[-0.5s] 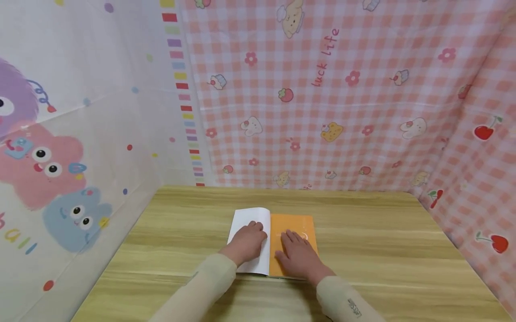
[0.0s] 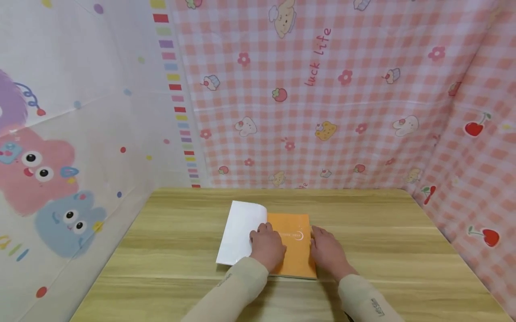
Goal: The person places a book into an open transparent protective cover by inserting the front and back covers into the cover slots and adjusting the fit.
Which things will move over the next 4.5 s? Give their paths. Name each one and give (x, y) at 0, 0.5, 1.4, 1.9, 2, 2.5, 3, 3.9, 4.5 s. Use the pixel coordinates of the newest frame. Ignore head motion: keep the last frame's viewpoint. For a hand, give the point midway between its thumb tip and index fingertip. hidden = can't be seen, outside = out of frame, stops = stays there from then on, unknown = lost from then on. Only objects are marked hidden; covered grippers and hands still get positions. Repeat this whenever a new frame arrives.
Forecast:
children's book with orange endpaper: (266, 241) (275, 239) (282, 239) (271, 238) (270, 239) (268, 237) stops
left hand: (277, 241) (299, 240) (295, 233) (271, 208) (268, 206) (255, 203) (251, 211) (225, 219) (229, 225)
right hand: (308, 230) (317, 230) (318, 232) (307, 231) (307, 231) (297, 230) (294, 231) (289, 225) (291, 221)

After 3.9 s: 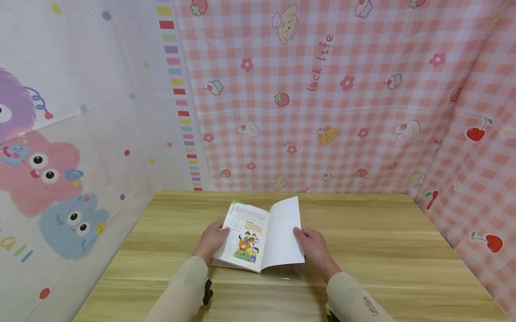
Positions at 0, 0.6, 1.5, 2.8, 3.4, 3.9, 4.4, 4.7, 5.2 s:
children's book with orange endpaper: (264, 237) (268, 238) (257, 239) (247, 233) (249, 234) (250, 236) (250, 237) (247, 238) (244, 239)
transparent plastic book cover: (284, 272) (284, 272) (284, 272) (284, 241) (292, 239) (295, 238) (284, 239) stops
left hand: (227, 222) (231, 228) (257, 242) (256, 237) (272, 235) (269, 226) (261, 224) (258, 220) (259, 221)
right hand: (291, 229) (293, 225) (279, 227) (277, 253) (277, 253) (282, 245) (282, 226) (276, 229) (268, 235)

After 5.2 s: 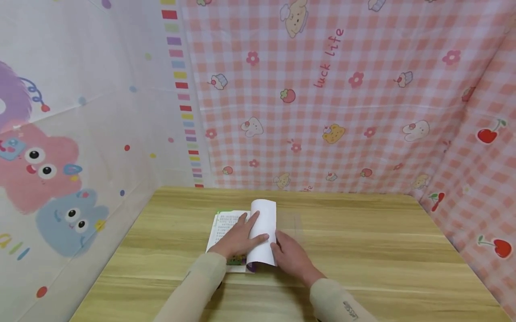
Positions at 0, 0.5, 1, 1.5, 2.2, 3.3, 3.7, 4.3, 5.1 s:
left hand: (262, 220) (272, 229) (269, 229) (261, 228) (265, 238) (268, 239) (264, 239) stops
right hand: (271, 235) (272, 236) (273, 237) (271, 239) (273, 244) (274, 245) (272, 244) (279, 226) (274, 231)

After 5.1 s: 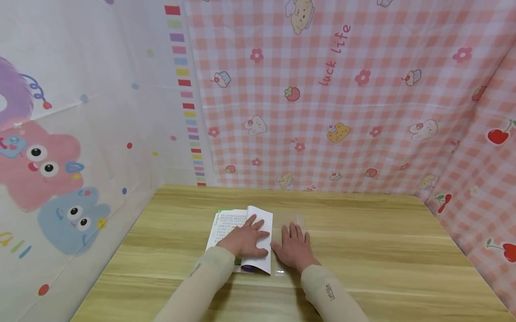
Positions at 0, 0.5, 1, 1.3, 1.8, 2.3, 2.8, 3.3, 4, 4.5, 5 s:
right hand: (276, 231) (277, 230) (279, 230) (280, 229) (279, 228) (277, 225) stops

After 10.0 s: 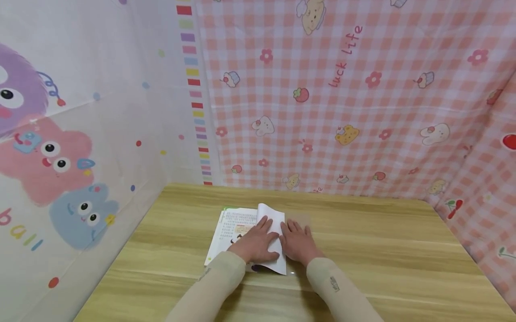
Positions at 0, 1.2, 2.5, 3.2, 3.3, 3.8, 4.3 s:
left hand: (275, 240) (268, 228) (267, 228) (267, 229) stops

